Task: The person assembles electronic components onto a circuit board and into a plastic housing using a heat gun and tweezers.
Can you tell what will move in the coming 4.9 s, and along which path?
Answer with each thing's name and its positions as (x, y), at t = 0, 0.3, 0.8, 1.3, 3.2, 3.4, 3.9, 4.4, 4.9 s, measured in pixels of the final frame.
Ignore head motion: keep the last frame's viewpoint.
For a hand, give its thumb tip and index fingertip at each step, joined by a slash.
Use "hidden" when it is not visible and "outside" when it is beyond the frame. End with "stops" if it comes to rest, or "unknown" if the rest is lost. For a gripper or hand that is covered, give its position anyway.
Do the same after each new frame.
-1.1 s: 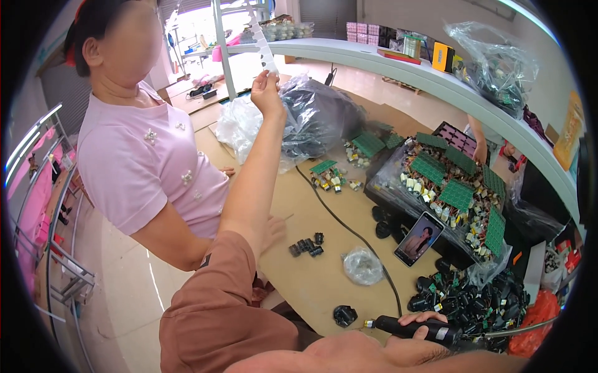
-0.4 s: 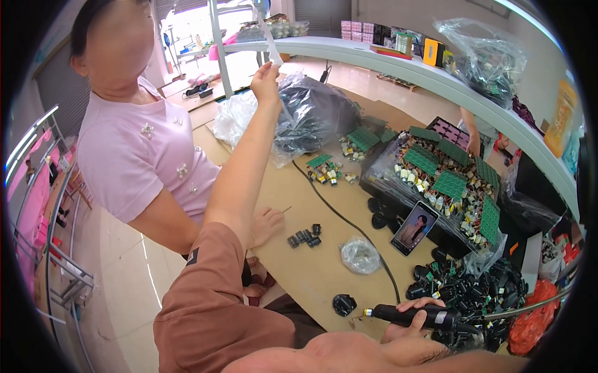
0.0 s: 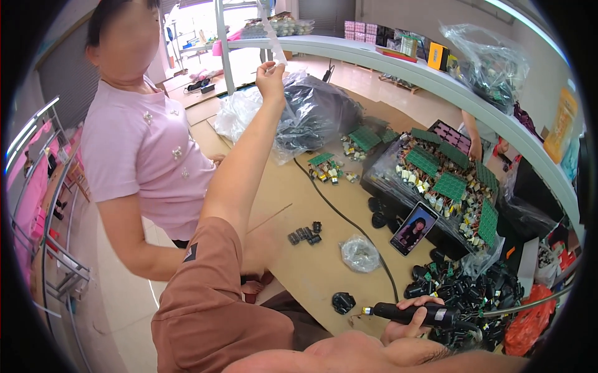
black electric screwdriver: (417, 314) (417, 315) (413, 315) (412, 315) (388, 308) stops
long white backing strip: (274, 42) (273, 40) (282, 31) (266, 42) hidden hidden hidden hidden hidden
left hand: (282, 65)/(274, 63) (283, 65)/(276, 58) (279, 64)/(276, 56) (273, 73)/(277, 69) (338, 322)/(345, 307) stops
right hand: (423, 308)/(435, 296) (424, 308)/(437, 296) (422, 307)/(432, 296) (420, 307)/(433, 295) (392, 326)/(421, 293) (397, 325)/(423, 294) (394, 316)/(418, 290) (396, 318)/(415, 288) (394, 317)/(419, 291)

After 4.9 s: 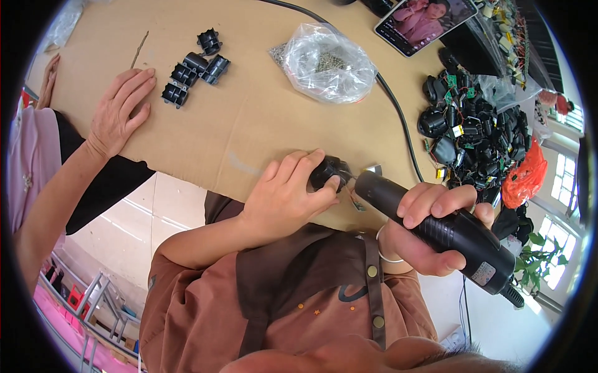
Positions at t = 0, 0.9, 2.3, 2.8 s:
black electric screwdriver: (435, 229) (443, 236) (435, 245) (432, 239)
right hand: (459, 281)/(493, 204) (473, 292)/(503, 219) (439, 281)/(480, 211) (437, 288)/(480, 218)

